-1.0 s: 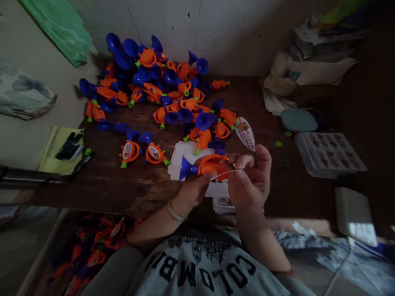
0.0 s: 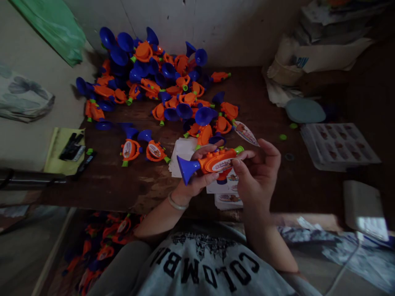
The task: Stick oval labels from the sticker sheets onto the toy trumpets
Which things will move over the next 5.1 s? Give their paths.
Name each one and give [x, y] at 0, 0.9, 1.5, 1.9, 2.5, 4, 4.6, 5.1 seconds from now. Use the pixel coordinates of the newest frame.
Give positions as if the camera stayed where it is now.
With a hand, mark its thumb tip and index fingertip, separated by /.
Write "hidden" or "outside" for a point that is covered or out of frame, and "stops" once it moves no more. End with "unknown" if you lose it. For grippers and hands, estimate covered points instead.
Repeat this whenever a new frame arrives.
orange and blue toy trumpet: [215, 162] [217, 160] [216, 161] [216, 163] [214, 160] [222, 158] [222, 160] [146, 144]
nearly empty sticker sheet: [217, 186] [217, 186] [217, 186] [217, 186] [217, 186] [217, 186] [217, 186] [229, 186]
oval label: [246, 133] [248, 133] [256, 132] [255, 129] [292, 157] [222, 167] [222, 167] [165, 155]
left hand: [219, 176]/[213, 149] [225, 177]/[217, 150] [222, 172]/[217, 155] [223, 172]/[217, 157] [210, 157]/[213, 146] [217, 177]/[215, 147] [219, 176]/[218, 152] [157, 152]/[151, 137]
right hand: [231, 161]/[257, 142] [232, 162]/[261, 144] [229, 161]/[265, 149] [228, 161]/[262, 147] [288, 161]/[297, 166] [233, 162]/[238, 162] [229, 160]/[238, 157] [239, 172]/[247, 156]

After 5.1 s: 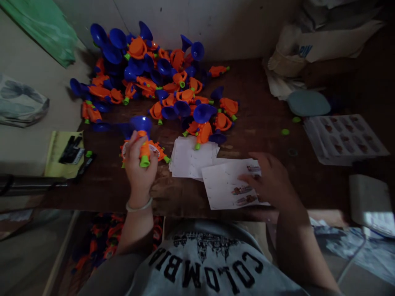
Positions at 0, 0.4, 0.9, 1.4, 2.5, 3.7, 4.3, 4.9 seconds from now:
orange and blue toy trumpet: [143, 146] [135, 149] stops
orange and blue toy trumpet: [204, 131] [204, 131] [204, 131] [204, 131] [204, 131] [204, 131] [203, 131] [207, 115]
nearly empty sticker sheet: [230, 184] [224, 194] [227, 195] [217, 164] [198, 163] [185, 174] [190, 160] [178, 140]
oval label: [163, 156] [134, 150] stops
oval label: hidden hidden hidden hidden [228, 152] [250, 119] [204, 74] [350, 18]
oval label: hidden hidden hidden [230, 182] [215, 175] [222, 133] [199, 82] [253, 62]
left hand: [155, 153]/[148, 138] [190, 165]/[188, 149] [216, 177]/[226, 166] [205, 153]/[210, 142] [185, 137]/[189, 129] [188, 152]/[191, 151] [206, 172]/[206, 158] [200, 148]/[195, 137]
right hand: [240, 170]/[248, 153] [241, 182]/[240, 168] [241, 183]/[238, 169] [232, 170]/[237, 151] [227, 175]/[234, 160] [227, 158]/[260, 130] [206, 111]/[204, 81] [243, 104]/[344, 37]

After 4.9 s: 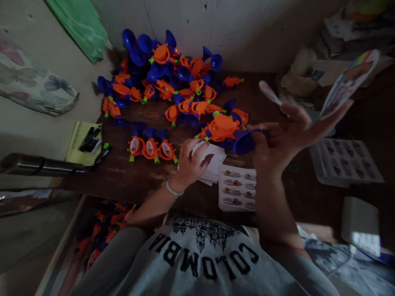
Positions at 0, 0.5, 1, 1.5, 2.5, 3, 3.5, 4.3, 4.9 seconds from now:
orange and blue toy trumpet: [223, 129] [211, 156] [218, 160] [217, 160] [213, 159] [215, 156] [216, 157] [218, 157] [217, 154]
oval label: [349, 82] [293, 123] [260, 132] [256, 133] [252, 130] [244, 126] [228, 151] [219, 164] [217, 161]
oval label: [270, 93] [240, 152] [223, 163] [221, 163] [217, 163] [216, 159] hidden hidden hidden
left hand: [210, 154]/[208, 144] [216, 158]/[211, 143] [222, 171]/[217, 148] [219, 172]/[213, 148] [215, 165]/[207, 147] [214, 159]/[209, 143] [219, 171]/[213, 146] [221, 177]/[217, 147] [216, 168]/[214, 146]
right hand: [257, 126]/[344, 94] [254, 156]/[306, 128] [232, 159]/[266, 134] [231, 160]/[263, 136] [225, 157]/[257, 136] [227, 157]/[259, 126] [215, 181]/[231, 155] [227, 157]/[230, 156] [226, 155]/[225, 155]

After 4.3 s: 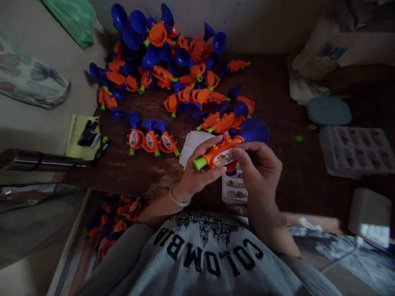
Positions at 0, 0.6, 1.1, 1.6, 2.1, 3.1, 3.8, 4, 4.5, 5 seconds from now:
orange and blue toy trumpet: [225, 150] [224, 146] [225, 145] [142, 137] [143, 141] stops
printed sticker sheet: [235, 187] [235, 187] [235, 187] [235, 187] [245, 181] [223, 154] [219, 166] [216, 168] [218, 161] [223, 160]
oval label: [225, 157] [223, 154] [229, 150] [174, 144] [143, 141] stops
oval label: hidden hidden hidden hidden hidden hidden hidden hidden [228, 136] [201, 196]
left hand: [226, 171]/[222, 139] [221, 162]/[218, 138] [220, 165]/[216, 140] [159, 147]/[156, 133] [186, 152]/[186, 140] [209, 166]/[209, 148] [216, 160]/[216, 165] [211, 155]/[211, 161] [210, 152]/[211, 156] [210, 143]/[213, 144]
right hand: [233, 150]/[236, 149] [231, 148]/[231, 147] [228, 147]/[295, 111] [233, 162]/[235, 154] [244, 195]/[233, 190] [233, 170]/[234, 155] [218, 163]/[214, 160] [217, 167]/[210, 171] [221, 161]/[232, 139] [214, 202]/[204, 206]

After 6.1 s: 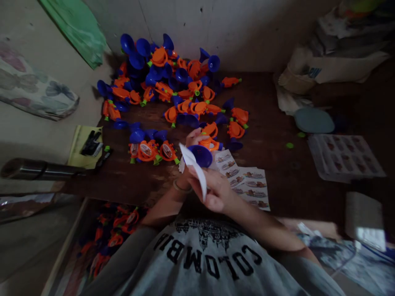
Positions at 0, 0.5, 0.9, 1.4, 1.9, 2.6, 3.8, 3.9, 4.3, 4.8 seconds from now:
orange and blue toy trumpet: [207, 148] [202, 159] [209, 158] [208, 157] [210, 157] [209, 157] [234, 144] [238, 143] [213, 154] [219, 158]
oval label: [196, 174] [231, 129] [254, 128] [254, 131] [257, 132] [256, 133] [292, 118] [331, 124] [224, 165] [222, 163]
oval label: [186, 155] [215, 160] [217, 158] [215, 160] [216, 160] [215, 160] [232, 148] [233, 148] hidden hidden
left hand: [217, 149]/[208, 138] [202, 168]/[200, 135] [208, 162]/[213, 141] [211, 169]/[207, 145] [214, 171]/[208, 145] [211, 164]/[206, 139] [218, 160]/[217, 148] [225, 170]/[216, 147] [213, 169]/[208, 142] [219, 177]/[213, 149]
right hand: [187, 191]/[184, 171] [221, 160]/[244, 132] [223, 157]/[267, 133] [220, 161]/[267, 138] [221, 162]/[271, 141] [218, 163]/[268, 144] [241, 146]/[294, 128] [234, 150]/[286, 135] [236, 163]/[241, 155] [233, 155]/[237, 154]

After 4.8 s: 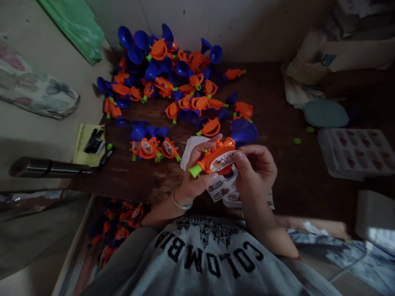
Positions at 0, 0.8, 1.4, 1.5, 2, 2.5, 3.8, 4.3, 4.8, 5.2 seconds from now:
orange and blue toy trumpet: [219, 156] [220, 154] [215, 155] [204, 152] [142, 143] [150, 143] stops
printed sticker sheet: [222, 184] [222, 184] [222, 184] [222, 184] [217, 173] [212, 159] [196, 150] [197, 150] [208, 157] [209, 158]
oval label: [222, 161] [222, 159] [216, 159] [205, 156] [174, 145] [153, 138] stops
oval label: hidden hidden hidden hidden hidden hidden [222, 142] [212, 162] [295, 110] [334, 88]
oval label: hidden hidden hidden hidden hidden hidden hidden [206, 171] [258, 114] [278, 98]
left hand: [219, 176]/[214, 147] [218, 168]/[214, 148] [214, 171]/[209, 148] [197, 164]/[190, 143] [165, 149]/[158, 135] [210, 169]/[211, 158] [192, 150]/[195, 145] [191, 149]/[196, 145] [204, 153]/[198, 145] [213, 159]/[211, 143]
right hand: [234, 153]/[239, 151] [232, 153]/[237, 152] [230, 148]/[270, 125] [239, 143]/[288, 116] [225, 169]/[226, 153] [232, 148]/[240, 136] [218, 163]/[218, 155] [217, 171]/[212, 169] [240, 150]/[259, 127] [246, 137]/[286, 112]

